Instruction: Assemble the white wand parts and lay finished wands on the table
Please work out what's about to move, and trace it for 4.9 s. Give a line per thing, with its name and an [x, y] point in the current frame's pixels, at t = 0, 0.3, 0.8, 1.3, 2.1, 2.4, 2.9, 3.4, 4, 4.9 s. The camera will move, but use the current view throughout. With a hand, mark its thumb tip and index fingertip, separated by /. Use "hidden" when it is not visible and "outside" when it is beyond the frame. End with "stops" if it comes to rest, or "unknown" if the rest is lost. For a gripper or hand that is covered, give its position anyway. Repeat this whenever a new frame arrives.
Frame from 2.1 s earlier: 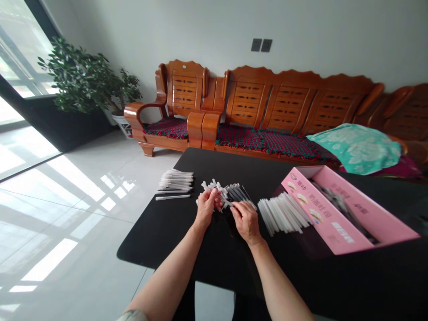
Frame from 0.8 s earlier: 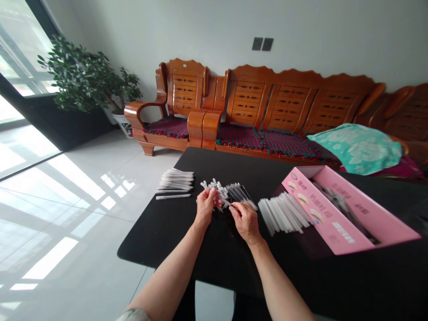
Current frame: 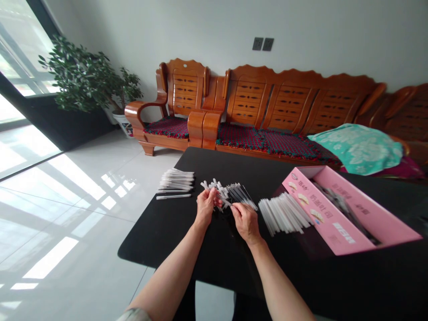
white wand tube: [217, 195] [217, 195] [216, 195] [206, 192] [202, 190] [191, 189] [222, 201] [230, 209] [229, 205] [258, 207]
thin dark refill: hidden hidden hidden [230, 203] [232, 202] [244, 198] hidden hidden hidden hidden
left hand: [216, 187]/[219, 194] [216, 188]/[218, 194] [216, 188]/[218, 194] [210, 185]/[212, 191] [205, 183]/[208, 189] [190, 183]/[194, 187] [224, 196]/[229, 199] [224, 196]/[230, 196] [222, 194]/[225, 196] [218, 191]/[216, 188]
right hand: [232, 207]/[231, 207] [232, 207]/[231, 206] [233, 207]/[231, 207] [237, 206]/[236, 206] [238, 205]/[235, 204] [252, 204]/[250, 205] [234, 206]/[231, 203] [233, 206]/[224, 212] [229, 207]/[226, 214] unknown

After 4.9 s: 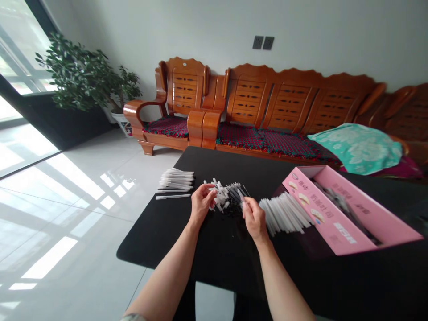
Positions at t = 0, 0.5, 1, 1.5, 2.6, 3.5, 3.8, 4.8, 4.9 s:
white wand tube: [259, 206] [272, 207] hidden hidden hidden hidden hidden hidden hidden
white wand tube: [173, 196] [173, 196] [173, 196] [173, 196] [204, 197] [217, 197] stops
left hand: [218, 190]/[216, 188] [220, 197]/[218, 196] [219, 197]/[215, 195] [194, 191]/[196, 189] [221, 196]/[224, 195] [217, 188]/[221, 194] stops

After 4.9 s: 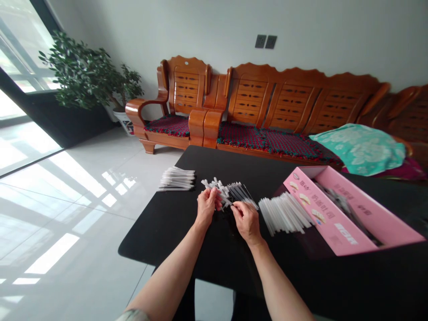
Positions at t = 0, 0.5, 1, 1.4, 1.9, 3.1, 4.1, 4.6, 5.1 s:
white wand tube: [217, 195] [216, 195] [217, 195] [217, 195] [215, 194] [205, 188] [201, 189] [203, 188] [207, 189]
thin dark refill: hidden hidden hidden hidden hidden [237, 199] [268, 193] [275, 206] [244, 194]
left hand: [217, 187]/[220, 194] [217, 187]/[220, 194] [218, 187]/[220, 194] [217, 187]/[220, 194] [216, 187]/[218, 193] [210, 185]/[213, 191] [202, 184]/[206, 189] [207, 185]/[211, 189] [211, 186]/[215, 191]
right hand: [234, 206]/[233, 207] [232, 206]/[233, 206] [233, 206]/[232, 206] [232, 206]/[232, 206] [233, 207]/[233, 206] [241, 203]/[239, 202] [276, 207]/[275, 207] [284, 216]/[284, 217] [250, 199]/[249, 202]

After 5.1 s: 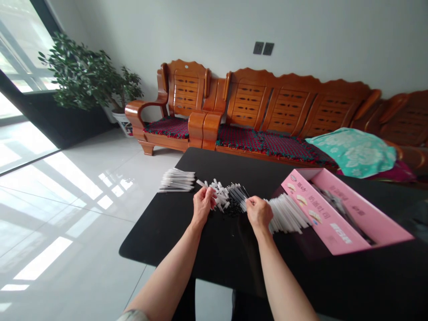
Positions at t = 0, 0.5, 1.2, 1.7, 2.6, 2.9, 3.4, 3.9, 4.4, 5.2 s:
white wand tube: [208, 190] [222, 198] [230, 209] [230, 209] [233, 210] [247, 203] [286, 209] hidden hidden hidden
small white cap: hidden hidden hidden hidden [203, 188] [213, 190] [218, 195] hidden hidden hidden
left hand: [212, 187]/[215, 193] [222, 193]/[225, 195] [222, 193]/[225, 194] [221, 193]/[223, 195] [206, 183]/[207, 184] [220, 192]/[217, 191] [221, 196]/[218, 194] [208, 190]/[209, 189] [182, 193]/[186, 189] [189, 195]/[192, 193]
right hand: [250, 200]/[248, 203] [234, 202]/[231, 200] [231, 204]/[225, 213] [230, 205]/[221, 212] [230, 206]/[224, 205] [247, 200]/[245, 198] [288, 208]/[288, 208] [256, 200]/[254, 201] stops

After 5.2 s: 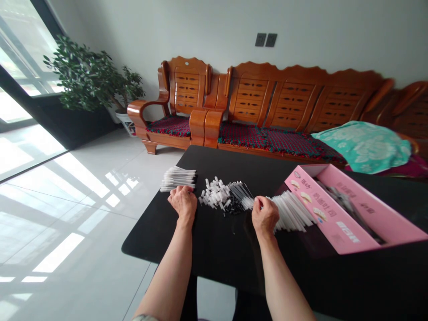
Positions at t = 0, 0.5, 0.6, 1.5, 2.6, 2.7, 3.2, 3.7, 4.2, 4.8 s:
white wand tube: [176, 190] [175, 193] [178, 195] [189, 197] [219, 192] stops
left hand: [190, 193]/[192, 191] [190, 196]/[195, 192] [192, 196]/[198, 192] [206, 190]/[207, 190] [221, 187]/[224, 192] stops
right hand: [258, 199]/[256, 199] [258, 199]/[256, 200] [258, 199]/[256, 200] [254, 199]/[252, 199] [242, 198]/[236, 202] [242, 198]/[236, 205] [238, 201]/[235, 206] stops

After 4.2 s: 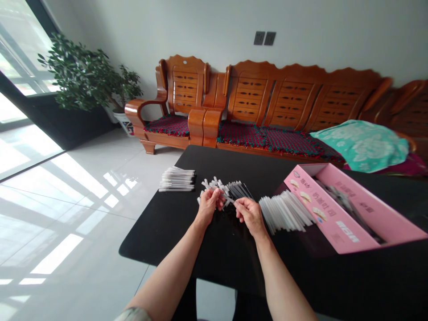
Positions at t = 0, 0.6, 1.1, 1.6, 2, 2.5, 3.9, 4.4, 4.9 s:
white wand tube: [218, 193] [218, 193] [218, 194] [217, 194] [217, 194] [209, 191] [208, 188] [208, 187] [215, 191]
left hand: [221, 188]/[223, 193] [220, 188]/[222, 193] [221, 188]/[222, 195] [220, 188]/[221, 194] [219, 188]/[221, 194] [213, 185]/[215, 191] [221, 190]/[220, 192] [221, 189]/[220, 192] [227, 193]/[224, 195]

